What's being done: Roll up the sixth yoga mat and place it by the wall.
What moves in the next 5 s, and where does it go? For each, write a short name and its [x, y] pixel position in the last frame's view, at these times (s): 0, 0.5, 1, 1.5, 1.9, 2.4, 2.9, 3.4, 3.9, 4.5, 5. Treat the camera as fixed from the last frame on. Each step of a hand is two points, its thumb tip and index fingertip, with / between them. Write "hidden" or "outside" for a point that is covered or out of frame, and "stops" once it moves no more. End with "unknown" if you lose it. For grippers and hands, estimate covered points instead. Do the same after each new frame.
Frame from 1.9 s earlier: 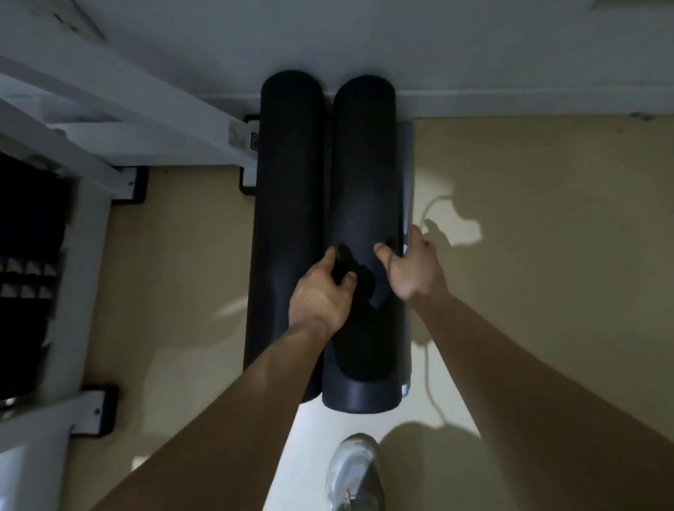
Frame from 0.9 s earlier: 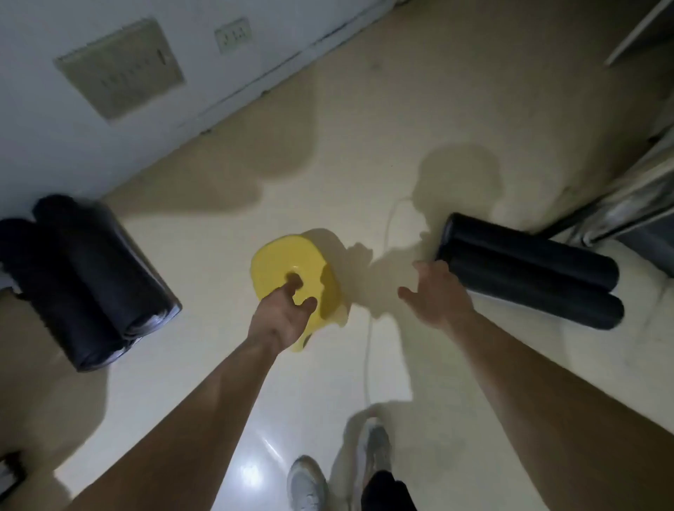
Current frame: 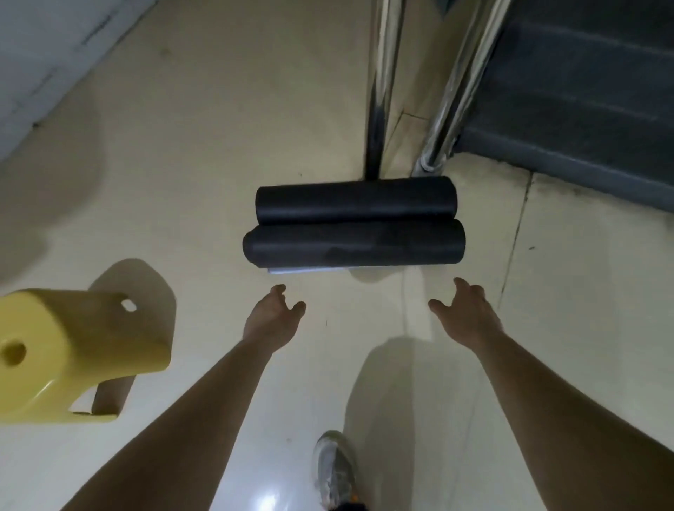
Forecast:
rolled black yoga mat: [355, 243] [360, 245] [364, 244] [361, 244] [360, 243] [360, 243] [382, 290] [384, 311] [214, 349] outside outside
left hand: [300, 298]/[280, 283] [272, 236]/[245, 246] [283, 233]/[259, 245] [351, 261]/[342, 223] [353, 259]/[334, 225] [350, 256]/[335, 223] [372, 292]/[358, 271] [380, 311]/[371, 292] [110, 374]/[106, 353] outside outside
right hand: [431, 296]/[457, 275] [433, 240]/[465, 233] [411, 236]/[452, 220] [391, 245]/[421, 262] [378, 243]/[423, 261] [376, 243]/[384, 250] [395, 266]/[424, 288] [388, 290]/[409, 296] [100, 354]/[181, 314] outside outside

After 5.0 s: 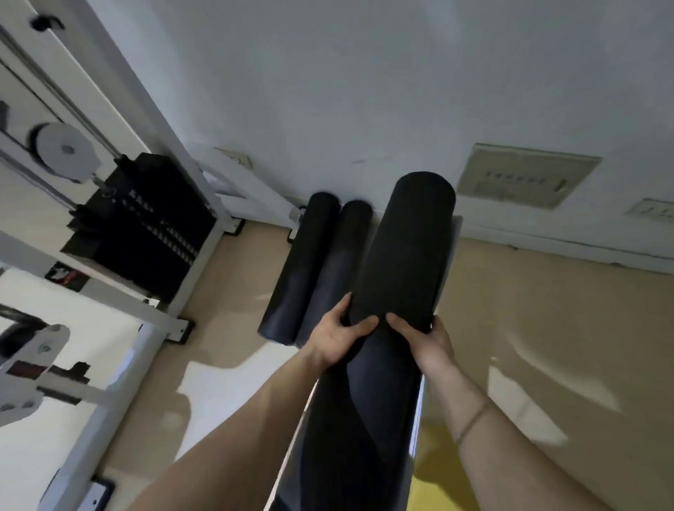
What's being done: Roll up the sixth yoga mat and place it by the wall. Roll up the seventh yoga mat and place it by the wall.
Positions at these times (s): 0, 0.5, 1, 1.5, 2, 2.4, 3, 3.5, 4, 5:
rolled black yoga mat: [384, 332] [384, 305] [372, 295] [365, 289] stops
left hand: [383, 317]/[353, 293] [388, 281]/[368, 271] [374, 281]/[363, 271] [393, 313]/[385, 302] outside outside outside outside outside outside
right hand: [384, 314]/[406, 314] [387, 278]/[398, 282] [378, 276]/[394, 282] [460, 329]/[482, 326] outside unknown

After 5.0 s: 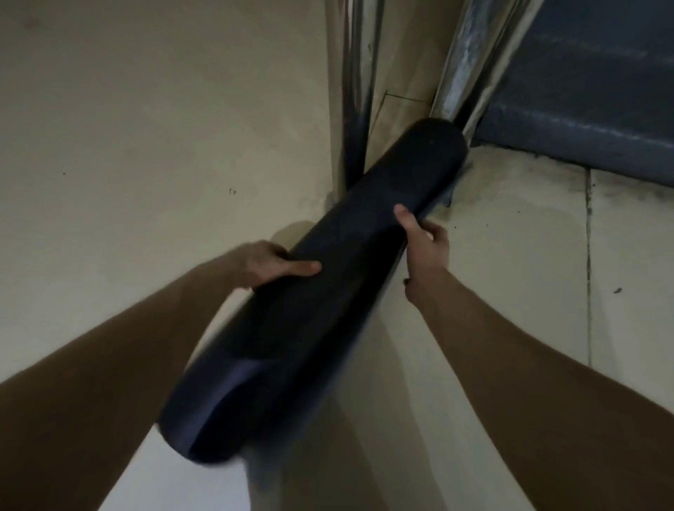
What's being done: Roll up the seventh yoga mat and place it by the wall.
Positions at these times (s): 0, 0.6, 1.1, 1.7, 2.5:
rolled black yoga mat: [321, 290] [335, 372] hidden hidden outside
left hand: [333, 275]/[302, 274] [339, 363]/[322, 342] unknown
right hand: [389, 211]/[412, 226] [331, 339]/[382, 320] unknown

